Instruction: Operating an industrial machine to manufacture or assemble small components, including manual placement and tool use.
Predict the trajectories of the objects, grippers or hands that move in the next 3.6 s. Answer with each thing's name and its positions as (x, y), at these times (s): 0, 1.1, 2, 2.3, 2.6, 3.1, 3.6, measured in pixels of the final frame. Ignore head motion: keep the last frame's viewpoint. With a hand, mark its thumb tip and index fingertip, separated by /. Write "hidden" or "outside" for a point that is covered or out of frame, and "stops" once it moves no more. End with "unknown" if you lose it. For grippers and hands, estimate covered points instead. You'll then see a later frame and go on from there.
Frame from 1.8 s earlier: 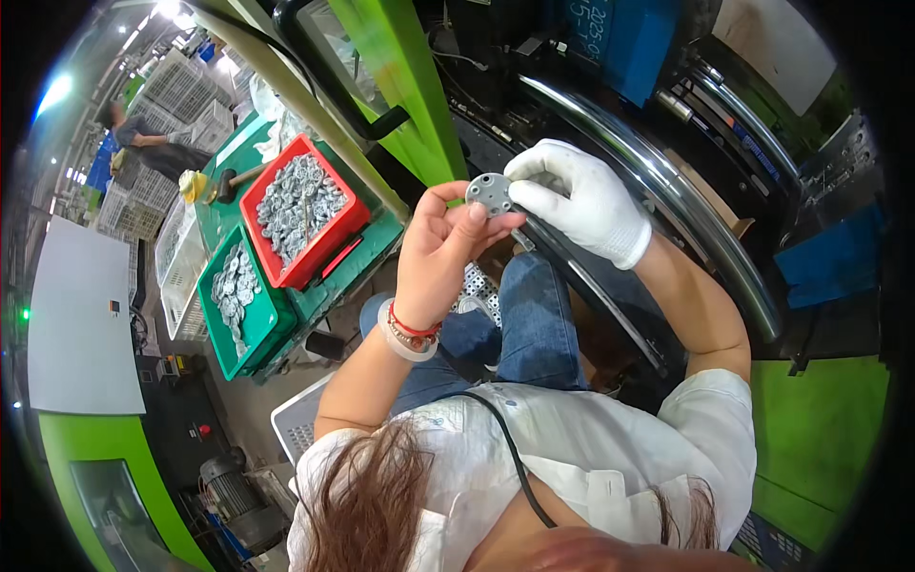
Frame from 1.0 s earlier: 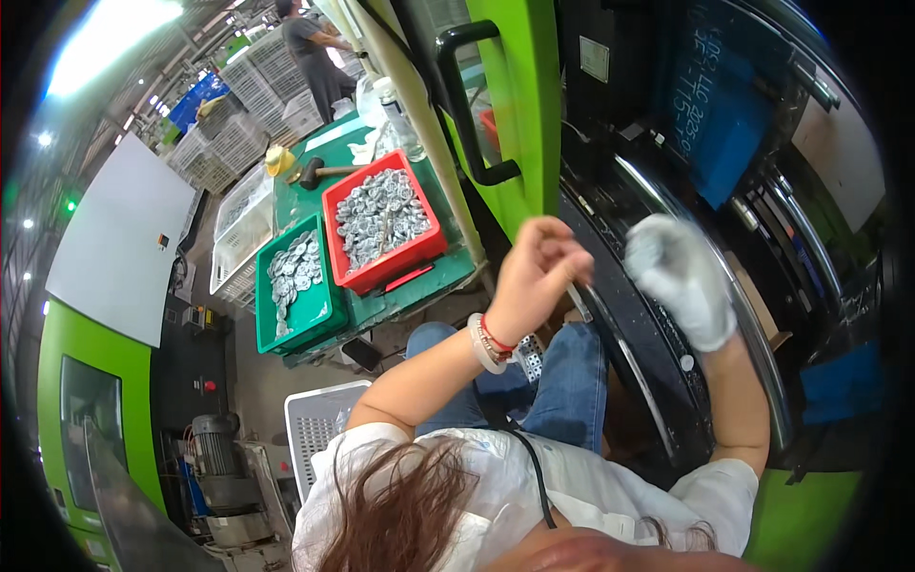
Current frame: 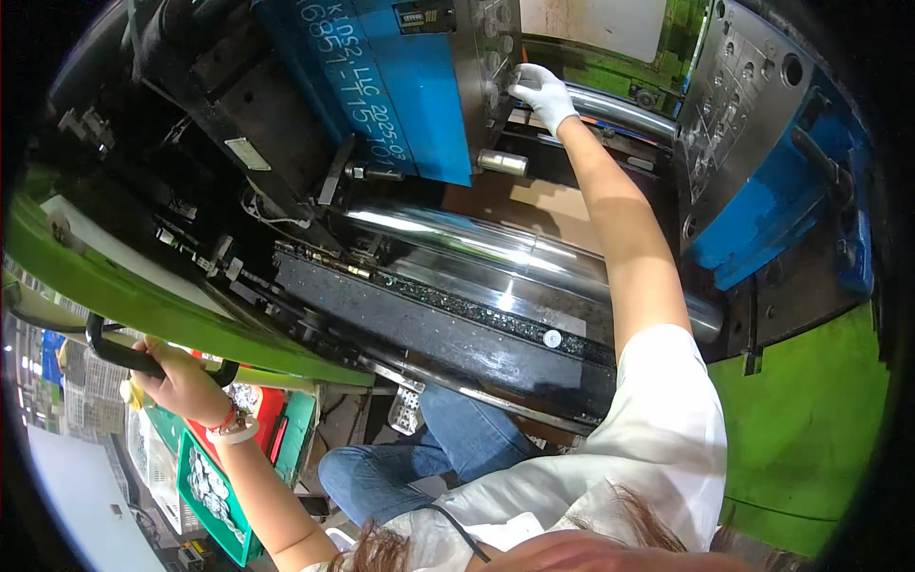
green sliding machine door with black handle: (143, 312) (144, 316) (145, 292) (177, 289) (212, 304) (208, 288) (147, 271)
yellow and blue mallet: hidden hidden hidden hidden (634, 566) (614, 544) (609, 510)
left hand: (152, 342)/(152, 335) (149, 346)/(148, 337) (158, 325)/(155, 321) (158, 301)/(142, 302) (158, 291)/(151, 288) (148, 280)/(143, 278) (172, 301)/(166, 300)
right hand: (510, 88)/(518, 69) (508, 81)/(510, 72) (522, 85)/(525, 69) (502, 333)/(495, 320) (616, 517)/(619, 508) (594, 543)/(595, 549) (607, 535)/(619, 527)

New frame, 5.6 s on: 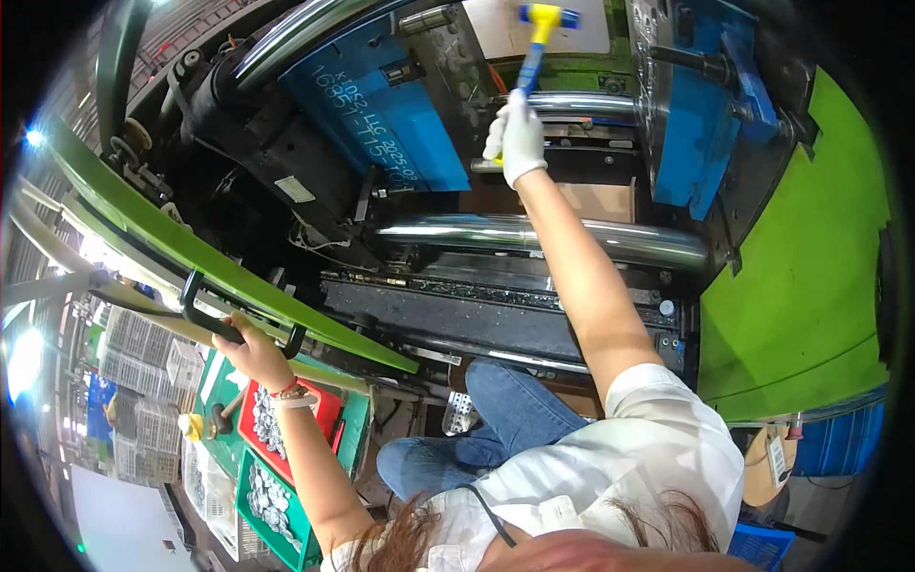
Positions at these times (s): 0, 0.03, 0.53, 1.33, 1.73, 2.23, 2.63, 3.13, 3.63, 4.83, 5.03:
yellow and blue mallet: (528, 74) (537, 74) (562, 51) (492, 66) (481, 70) (475, 117) (528, 114) (496, 116) (535, 82) (490, 88) (544, 73)
right hand: (515, 93)/(501, 116) (526, 89)/(507, 110) (549, 60)/(532, 78) (489, 80)/(485, 102) (471, 86)/(469, 107) (467, 135)/(467, 162) (524, 117)/(506, 143) (488, 124)/(485, 154) (521, 84)/(511, 108) (486, 104)/(489, 127) (539, 80)/(528, 101)

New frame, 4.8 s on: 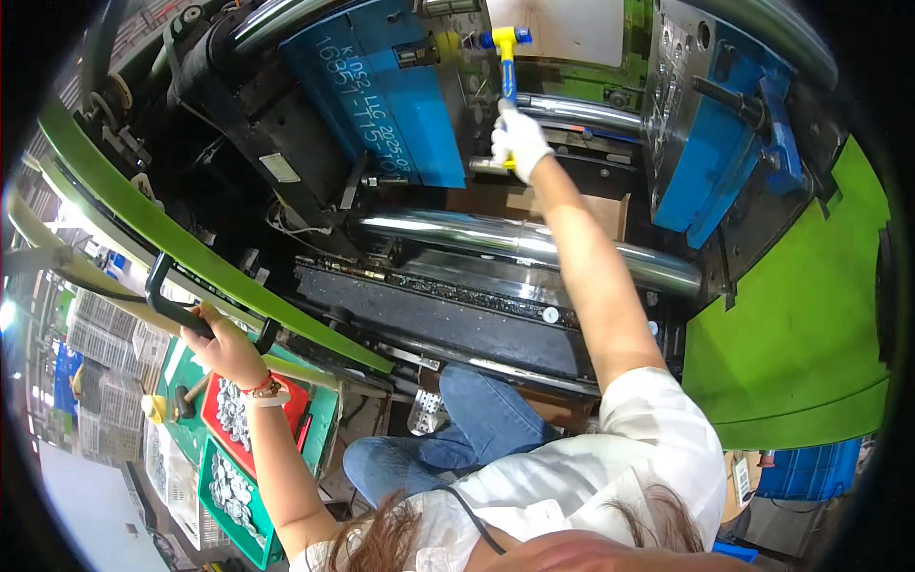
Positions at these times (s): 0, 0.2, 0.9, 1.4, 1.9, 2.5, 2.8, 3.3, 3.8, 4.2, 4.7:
yellow and blue mallet: (509, 86) (569, 80) (516, 131) (512, 136) (573, 113) (509, 108) (570, 101) (578, 126) (574, 133) (513, 117) (607, 332)
left hand: (203, 305)/(205, 309) (205, 306)/(206, 311) (205, 303)/(205, 307) (205, 301)/(205, 307) (206, 304)/(208, 308) (204, 308)/(205, 309) (208, 307)/(207, 308) (207, 305)/(208, 308) (206, 304)/(205, 306) (205, 304)/(200, 305) (208, 284)/(204, 287)
right hand: (496, 101)/(495, 126) (556, 84)/(540, 105) (506, 133)/(494, 163) (507, 139)/(497, 166) (566, 112)/(541, 127) (500, 106)/(496, 128) (559, 101)/(547, 120) (566, 124)/(551, 145) (563, 129)/(555, 149) (502, 121)/(506, 141) (583, 368)/(581, 366)

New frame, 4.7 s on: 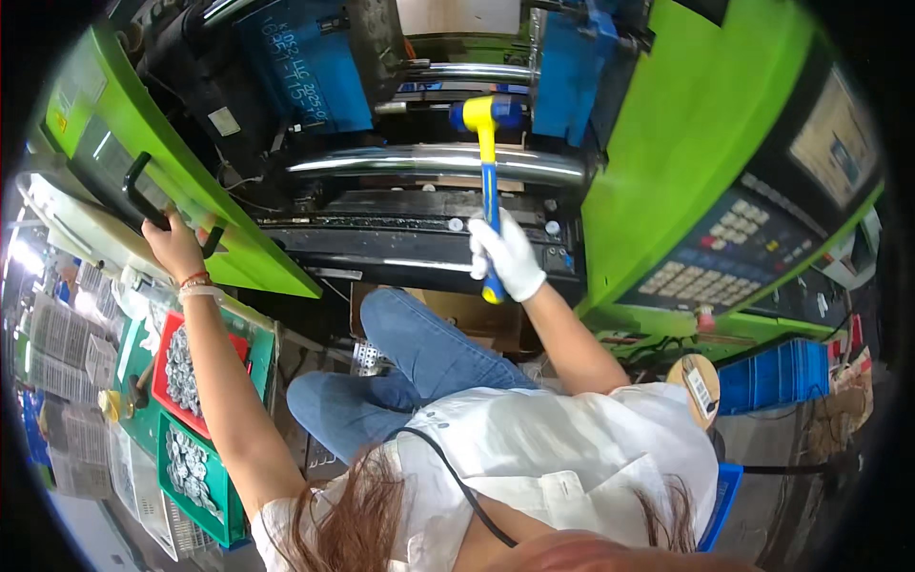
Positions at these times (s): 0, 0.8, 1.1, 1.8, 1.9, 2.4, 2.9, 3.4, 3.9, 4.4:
green sliding machine door with black handle: (154, 183) (355, 232) (484, 255) (570, 267) stops
yellow and blue mallet: (490, 190) (606, 441) (619, 463) (596, 470) (595, 471) (595, 465) (609, 457) (617, 454) (623, 446) (625, 444)
left hand: (169, 203)/(164, 211) (310, 170)/(295, 171) (447, 201)/(466, 176) (422, 312)/(419, 286) (384, 311)/(377, 288) (373, 327)/(370, 308) (345, 338)/(341, 324) (325, 386)/(322, 379) (348, 382)/(346, 373) (342, 382)/(340, 376)
right hand: (475, 221)/(476, 226) (604, 434)/(611, 431) (617, 459)/(627, 457) (597, 466)/(602, 471) (596, 464)/(602, 468) (598, 453)/(602, 457) (624, 438)/(631, 434) (596, 448)/(602, 439) (613, 457)/(624, 449) (619, 441)/(629, 444)

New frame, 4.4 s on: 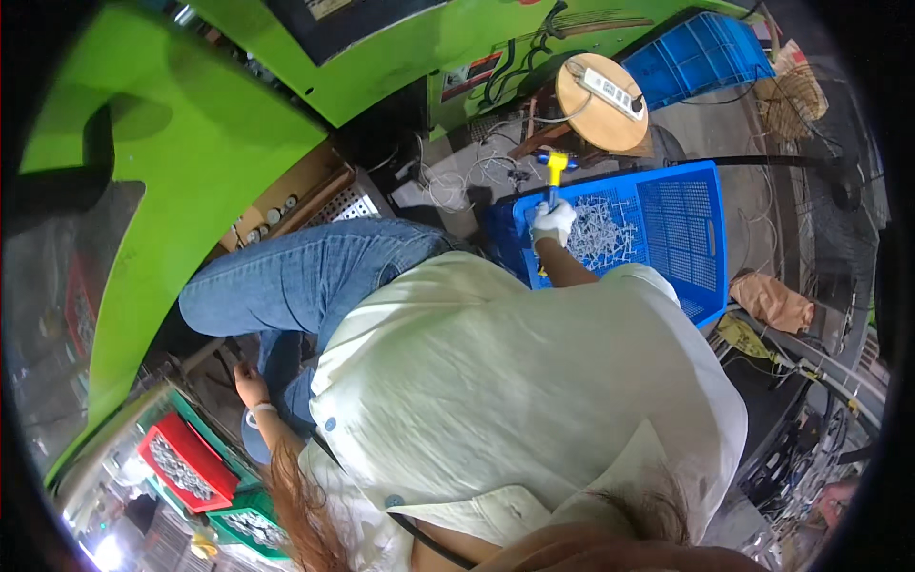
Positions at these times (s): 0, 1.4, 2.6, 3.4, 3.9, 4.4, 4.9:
yellow and blue mallet: (552, 203) (555, 136) (527, 214) (540, 177) (548, 163) (532, 160) (532, 160)
round wooden stool: (602, 104) (600, 107) (534, 133) stops
white power strip: (612, 92) (612, 92) (612, 92) (612, 92) (542, 105) (530, 104) (530, 104)
left hand: (250, 365)/(245, 362) (266, 406)/(263, 401) (264, 393)/(262, 390) (271, 392)/(266, 390) (271, 396)/(268, 394) (290, 392)/(286, 389) (237, 412)/(233, 410)
right hand: (543, 204)/(557, 200) (576, 129)/(570, 127) (501, 209)/(515, 213) (538, 160)/(534, 169) (540, 150)/(552, 165) (445, 230)/(448, 225) (309, 208)/(313, 198)

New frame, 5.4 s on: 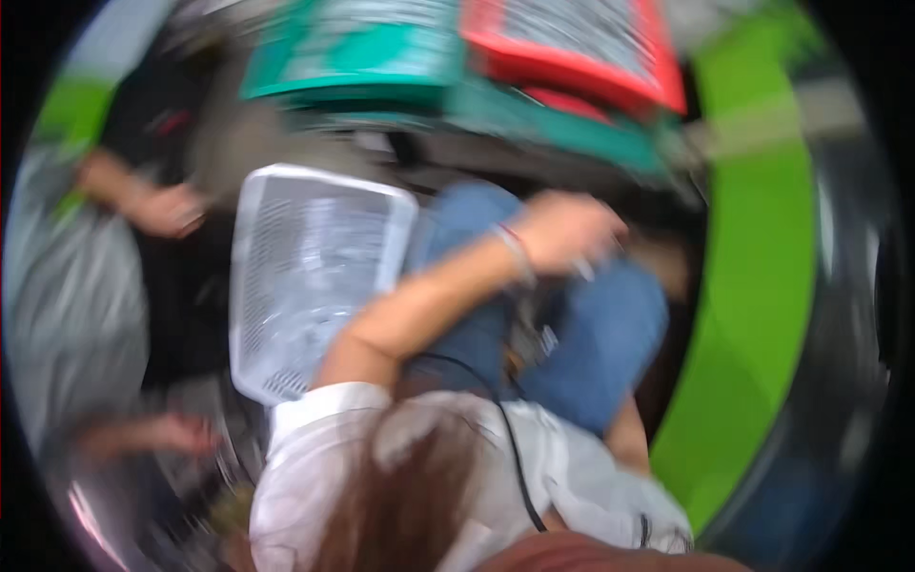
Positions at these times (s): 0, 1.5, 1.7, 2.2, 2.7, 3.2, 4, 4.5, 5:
white branched plastic runner: hidden (580, 434) (514, 508) hidden hidden hidden hidden hidden hidden
left hand: (596, 243)/(604, 231) (458, 226)/(458, 215) (446, 207)/(447, 192) (455, 232)/(437, 227) (546, 294)/(550, 283) (523, 296)/(524, 284) (423, 220)/(421, 212) (434, 226)/(430, 223) (432, 223)/(428, 219)
right hand: (569, 303)/(575, 300) (576, 439)/(579, 432) (508, 522)/(510, 516) (596, 413)/(616, 406) (616, 380)/(612, 371) (619, 377)/(613, 373) (595, 363)/(592, 356) (608, 363)/(599, 360) (599, 379)/(592, 380)

